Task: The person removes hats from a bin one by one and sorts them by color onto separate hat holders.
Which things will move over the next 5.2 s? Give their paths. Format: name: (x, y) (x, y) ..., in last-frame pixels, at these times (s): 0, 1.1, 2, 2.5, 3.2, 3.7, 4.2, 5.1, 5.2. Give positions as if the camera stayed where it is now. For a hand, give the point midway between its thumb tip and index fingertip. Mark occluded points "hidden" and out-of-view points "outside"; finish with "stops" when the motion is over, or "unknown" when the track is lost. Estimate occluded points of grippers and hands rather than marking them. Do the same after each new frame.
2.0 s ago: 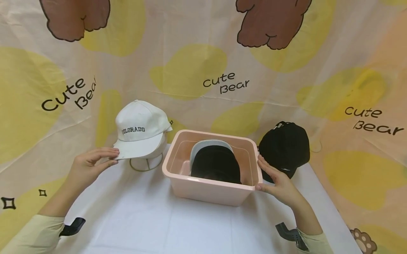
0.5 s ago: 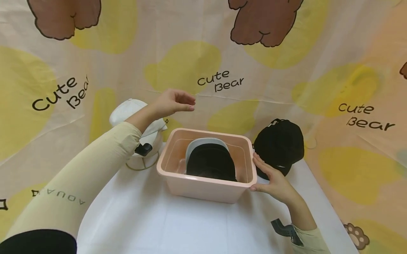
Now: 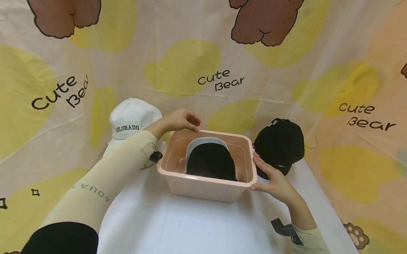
white Colorado baseball cap: (205, 142) (211, 143) (212, 144) (210, 145) (208, 137) (206, 128) (203, 121) (188, 107) (184, 105)
left hand: (197, 127) (198, 143) (203, 142) (199, 129) (197, 118) (192, 110) (183, 103) (157, 84) (153, 81)

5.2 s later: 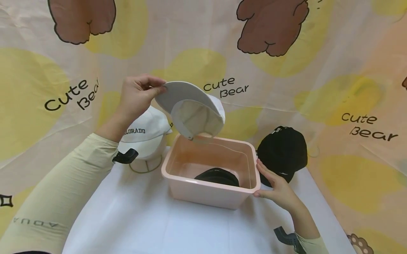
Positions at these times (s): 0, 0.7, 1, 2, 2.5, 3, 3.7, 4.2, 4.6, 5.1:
white Colorado baseball cap: (193, 109) (179, 91) (170, 84) (148, 97) (144, 110) (141, 117) (139, 125) stops
left hand: (163, 86) (144, 72) (133, 69) (108, 99) (103, 119) (101, 133) (102, 150) (103, 152) (101, 147) (108, 141)

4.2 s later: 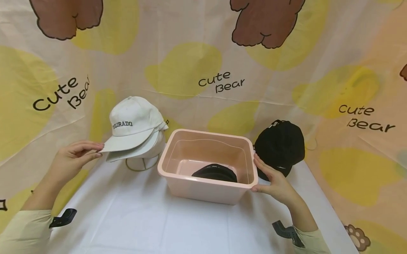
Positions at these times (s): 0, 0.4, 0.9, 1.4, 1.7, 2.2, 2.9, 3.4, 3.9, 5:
left hand: (97, 153) (94, 147) (100, 141) (121, 145) (133, 149) (145, 154) (156, 162) (160, 164) (161, 165) (161, 168)

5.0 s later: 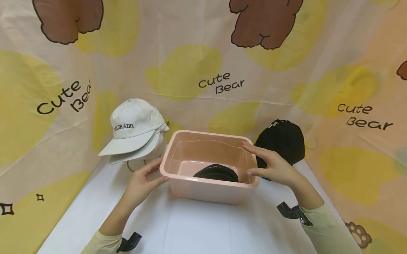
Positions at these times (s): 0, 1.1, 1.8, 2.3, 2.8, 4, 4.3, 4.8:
black Colorado baseball cap: (217, 173) (217, 173) (215, 174) (221, 170) (220, 158) (232, 129) (243, 118) (265, 101)
right hand: (243, 160) (213, 164) (214, 174) (220, 162) (228, 144) (262, 114) (278, 105) (302, 92)

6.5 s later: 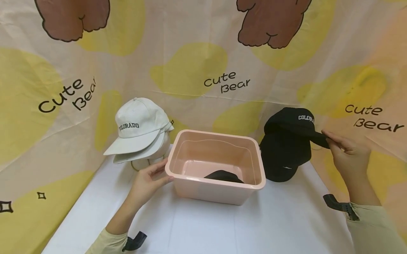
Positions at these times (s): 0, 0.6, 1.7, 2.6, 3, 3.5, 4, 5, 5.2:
black Colorado baseball cap: (293, 126) (285, 139) (293, 132) stops
right hand: (326, 135) (318, 155) (310, 163) (283, 146) (260, 145) (240, 155) (226, 167) (221, 177) (223, 179)

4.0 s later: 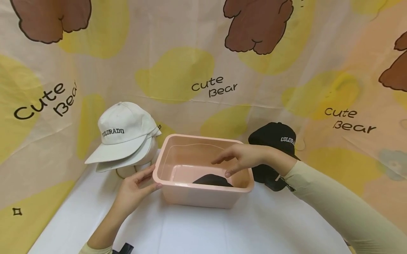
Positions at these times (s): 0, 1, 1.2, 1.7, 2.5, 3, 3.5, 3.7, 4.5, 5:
black baseball cap: (212, 181) (211, 180) (211, 180) (211, 181) (213, 172) (210, 162) (212, 153) (212, 147) (223, 126) (236, 113)
right hand: (215, 170) (211, 181) (212, 183) (212, 185) (214, 161) (221, 146) (230, 136) (234, 132) (252, 116) (264, 107)

